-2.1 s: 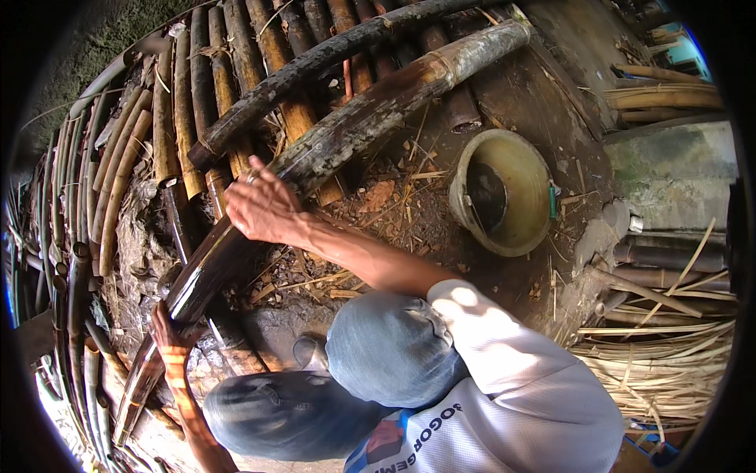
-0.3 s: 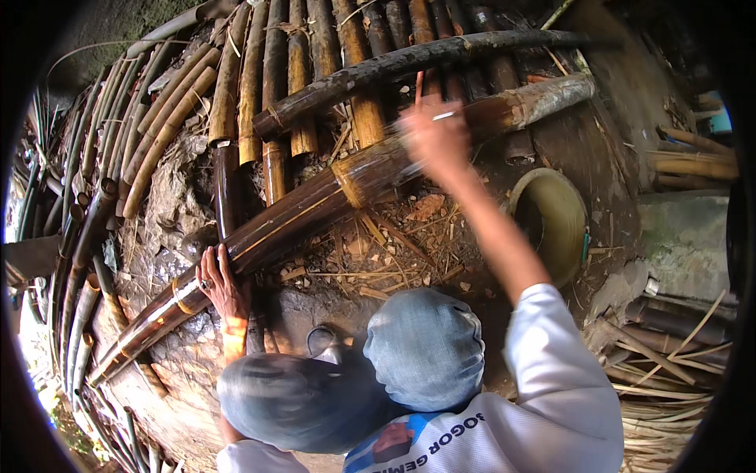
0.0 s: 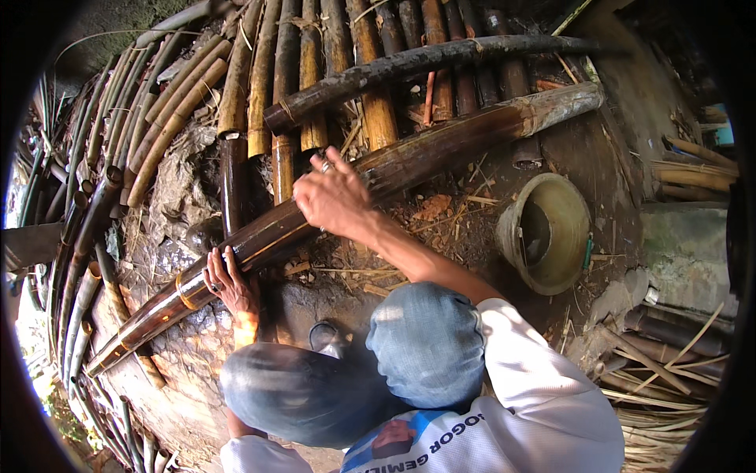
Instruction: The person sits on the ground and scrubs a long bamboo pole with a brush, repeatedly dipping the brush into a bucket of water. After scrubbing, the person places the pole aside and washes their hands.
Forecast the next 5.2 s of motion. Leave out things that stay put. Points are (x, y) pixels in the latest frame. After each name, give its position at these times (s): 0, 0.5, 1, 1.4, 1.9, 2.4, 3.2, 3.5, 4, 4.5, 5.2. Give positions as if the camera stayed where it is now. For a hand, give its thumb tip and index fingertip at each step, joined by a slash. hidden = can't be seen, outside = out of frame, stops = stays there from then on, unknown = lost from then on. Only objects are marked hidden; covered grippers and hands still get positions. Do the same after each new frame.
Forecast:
long thick brown bamboo pole: (331, 197) (329, 203) (323, 205) (338, 183) (359, 170) (357, 190) (344, 203) (345, 201) (346, 193) (342, 187) (349, 180)
small gray scrubbing brush: (321, 171) (360, 169) (332, 183) (458, 122) (505, 101) (511, 114) (350, 192) (433, 142) (454, 137) (474, 122) (340, 167)
left hand: (257, 265)/(231, 242) (251, 266)/(236, 246) (254, 270)/(233, 250) (276, 248)/(243, 210) (273, 243)/(253, 194) (278, 261)/(259, 211) (275, 266)/(255, 216) (281, 268)/(257, 219) (270, 267)/(255, 212) (282, 250)/(253, 205) (275, 247)/(254, 200)
right hand: (328, 177)/(335, 188) (349, 169)/(351, 173) (332, 176)/(343, 184) (444, 102)/(446, 104) (466, 97)/(469, 95) (486, 111)/(485, 108) (349, 171)/(344, 164) (437, 141)/(442, 133) (456, 127)/(453, 121) (460, 109)/(461, 102) (343, 165)/(341, 155)

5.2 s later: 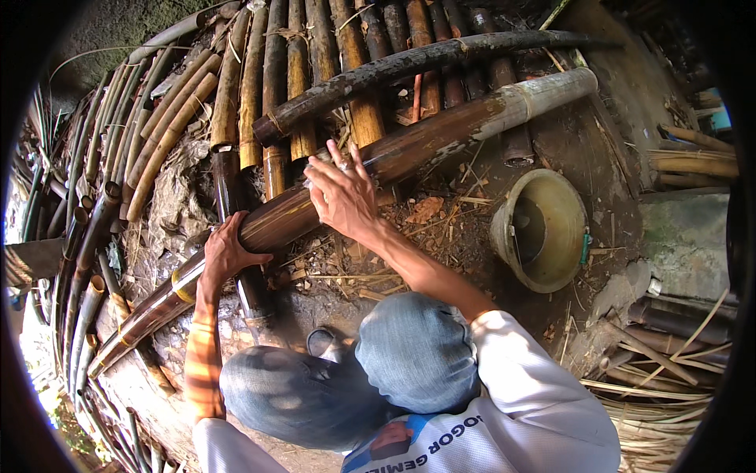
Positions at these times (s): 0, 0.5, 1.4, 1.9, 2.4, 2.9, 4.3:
long thick brown bamboo pole: (331, 189) (325, 180) (320, 173) (341, 178) (318, 191) (328, 179) (305, 226)
small gray scrubbing brush: (319, 177) (338, 154) (553, 158) (529, 223) (280, 209) (398, 122) (429, 150)
left hand: (263, 260)/(240, 216) (255, 254)/(237, 210) (255, 256)/(232, 210) (267, 260)/(238, 218) (227, 204)/(234, 188) (323, 220)/(289, 176) (244, 298)/(210, 265)
right hand: (322, 176)/(320, 166) (341, 158)/(339, 134) (557, 143)/(554, 140) (505, 213)/(504, 211) (281, 215)/(279, 198) (392, 114)/(400, 110) (437, 130)/(439, 115)

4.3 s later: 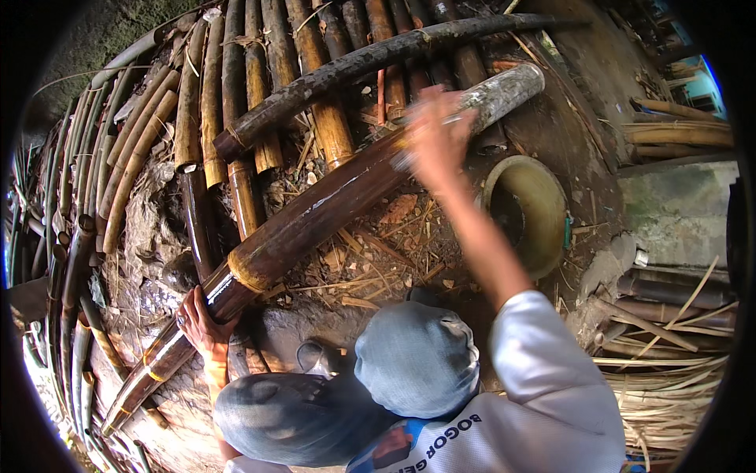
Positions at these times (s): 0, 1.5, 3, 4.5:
long thick brown bamboo pole: (289, 234) (291, 240) (275, 223) (295, 232)
small gray scrubbing brush: (411, 148) (342, 200) (279, 216) (447, 117)
left hand: (234, 312)/(197, 283) (236, 314)/(199, 303) (206, 253)/(203, 260) (273, 291)/(241, 245)
right hand: (418, 126)/(420, 111) (358, 163)/(356, 150) (279, 211)/(278, 197) (443, 111)/(448, 108)

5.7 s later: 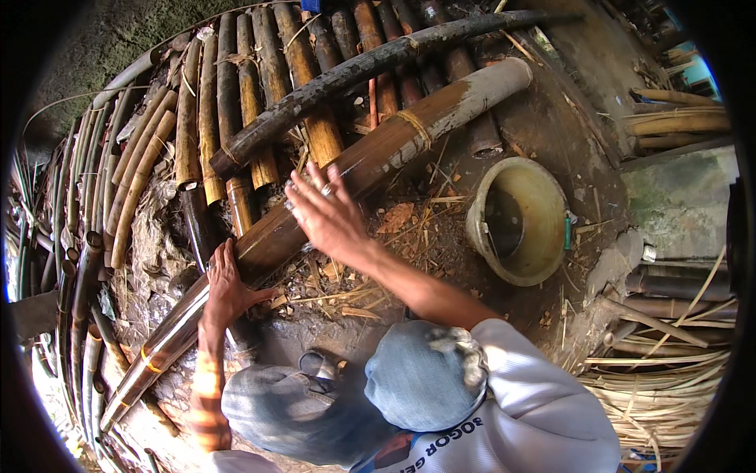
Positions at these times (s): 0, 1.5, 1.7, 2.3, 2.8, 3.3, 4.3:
long thick brown bamboo pole: (280, 234) (277, 238) (281, 231) (277, 243) (273, 250) (268, 247) (258, 243)
small gray scrubbing brush: (304, 213) (329, 203) (455, 123) (411, 138) (420, 132) (408, 133) (315, 202)
left hand: (264, 293)/(229, 241) (252, 295)/(234, 243) (251, 289)/(238, 237) (262, 290)/(242, 238) (226, 324)/(192, 289) (222, 324)/(190, 287) (216, 320)/(188, 277)
right hand: (310, 194)/(308, 172) (340, 175)/(342, 149) (452, 102)/(461, 84) (399, 121)/(402, 117) (392, 123)/(394, 116) (374, 130)/(374, 119) (304, 171)/(304, 160)

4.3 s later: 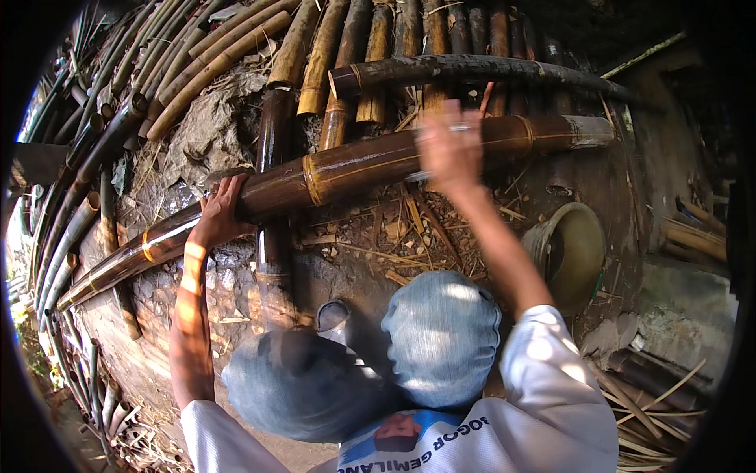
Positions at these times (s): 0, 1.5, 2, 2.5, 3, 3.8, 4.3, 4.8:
long thick brown bamboo pole: (337, 173) (337, 162) (374, 146) (392, 154) (352, 190) (314, 221) (278, 239) (351, 196)
small gray scrubbing brush: (425, 160) (557, 238) (319, 154) (477, 123) (519, 140) (592, 148) (544, 159) (354, 186)
left hand: (252, 231)/(244, 174) (289, 103)/(309, 124) (305, 76)/(331, 97) (399, 188)/(390, 129) (305, 261)/(290, 175) (264, 203)/(244, 227) (173, 250)/(169, 243) (324, 237)/(300, 179)
right hand: (431, 128)/(432, 119) (565, 231)/(557, 221) (311, 166)/(318, 148) (471, 119)/(480, 109) (519, 129)/(521, 122) (583, 143)/(580, 137) (536, 161)/(535, 149) (362, 188)/(358, 171)

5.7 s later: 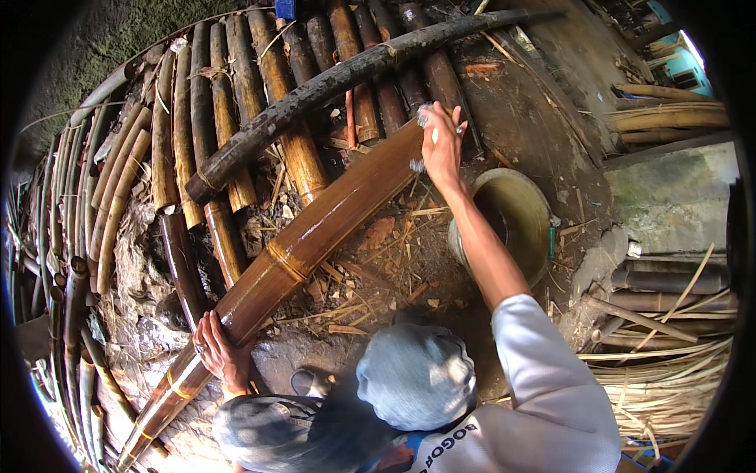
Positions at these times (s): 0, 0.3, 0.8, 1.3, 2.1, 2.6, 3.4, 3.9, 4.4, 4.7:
long thick brown bamboo pole: (289, 258) (290, 258) (276, 244) (299, 261) (290, 251) (287, 252) (290, 245) (289, 244) (288, 250) (267, 257)
small gray scrubbing brush: (423, 140) (448, 134) (402, 119) (457, 134) (377, 170) (434, 133) (496, 122) (499, 227) (424, 139) (252, 266)
left hand: (250, 336)/(211, 309) (249, 338)/(209, 308) (250, 319)/(206, 283) (265, 332)/(229, 293) (251, 329)/(216, 287) (250, 329)/(212, 290) (251, 321)/(215, 281) (251, 318)/(216, 276) (253, 318)/(217, 279) (251, 316)/(208, 276)
right hand: (438, 116)/(438, 101) (454, 116)/(453, 98) (402, 113)/(401, 101) (434, 125)/(433, 114) (364, 159)/(366, 146) (439, 119)/(448, 99) (502, 102)/(501, 94) (470, 231)/(478, 214) (410, 136)/(415, 122) (249, 270)/(240, 255)

